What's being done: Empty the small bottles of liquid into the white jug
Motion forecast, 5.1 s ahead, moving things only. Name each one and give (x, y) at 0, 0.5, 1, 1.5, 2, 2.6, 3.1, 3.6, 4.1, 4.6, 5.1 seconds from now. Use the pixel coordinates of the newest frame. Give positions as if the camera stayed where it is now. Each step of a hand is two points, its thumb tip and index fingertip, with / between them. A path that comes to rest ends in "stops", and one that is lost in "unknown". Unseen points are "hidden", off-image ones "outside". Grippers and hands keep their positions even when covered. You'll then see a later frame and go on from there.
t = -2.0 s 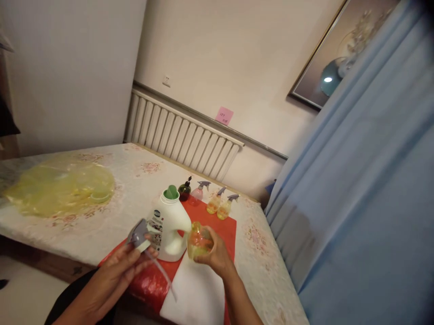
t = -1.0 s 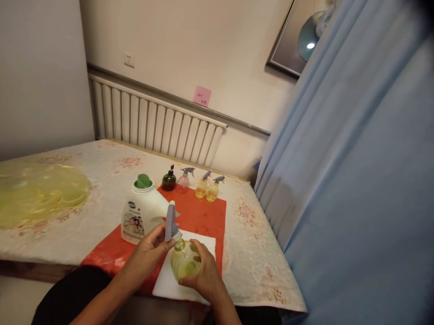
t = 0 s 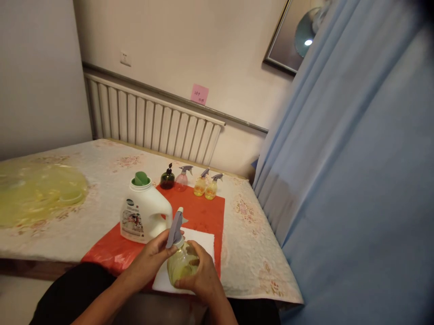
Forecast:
round yellow spray bottle: (182, 265) (187, 277) (193, 281) (195, 284) (192, 286) (193, 287) (193, 287) (190, 292) stops
gray trigger spray head with tube: (176, 228) (186, 233) (195, 236) (200, 238) (199, 239) (203, 240) (204, 240) (198, 248) (200, 244) (197, 242) (200, 240)
left hand: (179, 244)/(183, 232) (187, 249)/(193, 239) (199, 250)/(202, 241) (199, 251)/(201, 235) (195, 252)/(200, 248) (203, 253)/(202, 252) (203, 252)/(200, 249) (200, 257)/(203, 249) (201, 256)/(200, 248) (197, 253)/(199, 250) (204, 256)/(204, 247)
right hand: (175, 287)/(186, 242) (179, 299)/(187, 253) (186, 304)/(196, 257) (187, 305)/(195, 263) (184, 308)/(192, 269) (187, 311)/(193, 263) (189, 309)/(193, 263) (186, 316)/(190, 268) (187, 317)/(189, 271) (188, 321)/(189, 272) (188, 319)/(190, 267)

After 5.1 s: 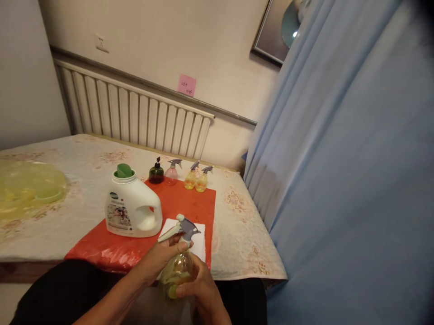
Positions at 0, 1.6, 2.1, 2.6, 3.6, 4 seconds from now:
round yellow spray bottle: (178, 277) (177, 276) (176, 276) (176, 276) (180, 268) (179, 236)
gray trigger spray head with tube: (186, 228) (185, 229) (182, 227) (181, 227) (183, 225) (173, 203)
left hand: (190, 242)/(191, 235) (181, 240)/(186, 239) (180, 239)/(184, 238) (180, 237)/(183, 237) (182, 234)/(187, 230) (171, 226)/(175, 216)
right hand: (173, 300)/(177, 254) (171, 299)/(176, 259) (173, 296)/(177, 258) (175, 295)/(177, 259) (175, 286)/(183, 250) (174, 249)/(183, 222)

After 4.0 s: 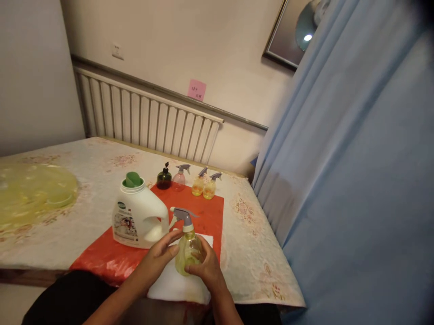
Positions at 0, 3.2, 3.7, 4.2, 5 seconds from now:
round yellow spray bottle: (189, 254) (168, 188) stops
gray trigger spray head with tube: (183, 216) (174, 170) stops
ribbed yellow spray bottle: (210, 190) (209, 190) (214, 196) (183, 259) (171, 300)
gray trigger spray head with tube: (216, 176) (216, 177) (226, 179) (196, 219) (177, 251)
right hand: (184, 269)/(192, 235) (211, 188)/(214, 188) (212, 195)/(219, 191) (186, 278)/(188, 240) outside/(168, 273)

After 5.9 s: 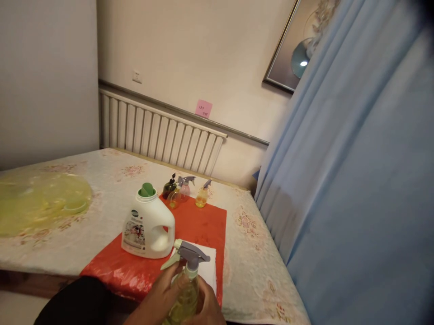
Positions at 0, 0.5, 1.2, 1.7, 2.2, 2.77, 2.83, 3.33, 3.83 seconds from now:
ribbed yellow spray bottle: (183, 301) (182, 301) (178, 308) (177, 309) (179, 309) stops
gray trigger spray head with tube: (193, 255) (193, 255) (188, 267) (191, 267) (192, 259) (188, 258) (187, 256) (172, 231) (155, 226)
left hand: (188, 272)/(192, 259) (167, 265)/(174, 257) (192, 275)/(189, 269) (189, 271)/(197, 270) (188, 277)/(195, 270) (189, 279)/(195, 267) (190, 277)/(193, 264) (177, 248)/(179, 240) (165, 241)/(168, 231)
right hand: outside/(180, 277) outside/(181, 277) outside/(174, 284) outside/(178, 287) outside/(177, 282) outside/(176, 283) outside/(177, 282) outside/(180, 290) outside/(181, 285)

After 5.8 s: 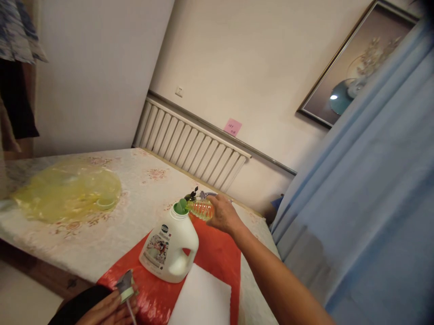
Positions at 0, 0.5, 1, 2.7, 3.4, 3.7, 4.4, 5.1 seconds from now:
ribbed yellow spray bottle: (203, 209) (203, 210) (205, 209) (202, 203) (201, 199) (201, 198) (206, 248) (213, 310)
gray trigger spray head with tube: hidden hidden (126, 284) (126, 284) (126, 284) (126, 284) (133, 285) (191, 236)
right hand: (210, 220)/(205, 200) (212, 219)/(207, 200) (214, 217)/(208, 199) (215, 207)/(207, 192) (212, 204)/(205, 188) (209, 202)/(201, 188) unknown

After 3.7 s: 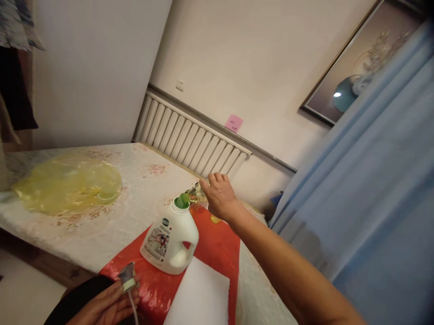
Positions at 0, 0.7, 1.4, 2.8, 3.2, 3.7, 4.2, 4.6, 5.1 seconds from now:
ribbed yellow spray bottle: (201, 193) (207, 242) (213, 300) (209, 313) (209, 323) (209, 323) outside stops
gray trigger spray head with tube: (128, 275) (134, 276) (192, 229) (207, 267) (216, 268) (217, 267) (221, 267) (222, 268) (223, 272)
left hand: (126, 286)/(135, 279) (137, 284)/(146, 276) (205, 243)/(201, 231) (214, 289)/(215, 275) (221, 292)/(221, 281) (223, 286)/(221, 274) (221, 284)/(220, 271) (224, 284)/(220, 273) (226, 282)/(224, 270)

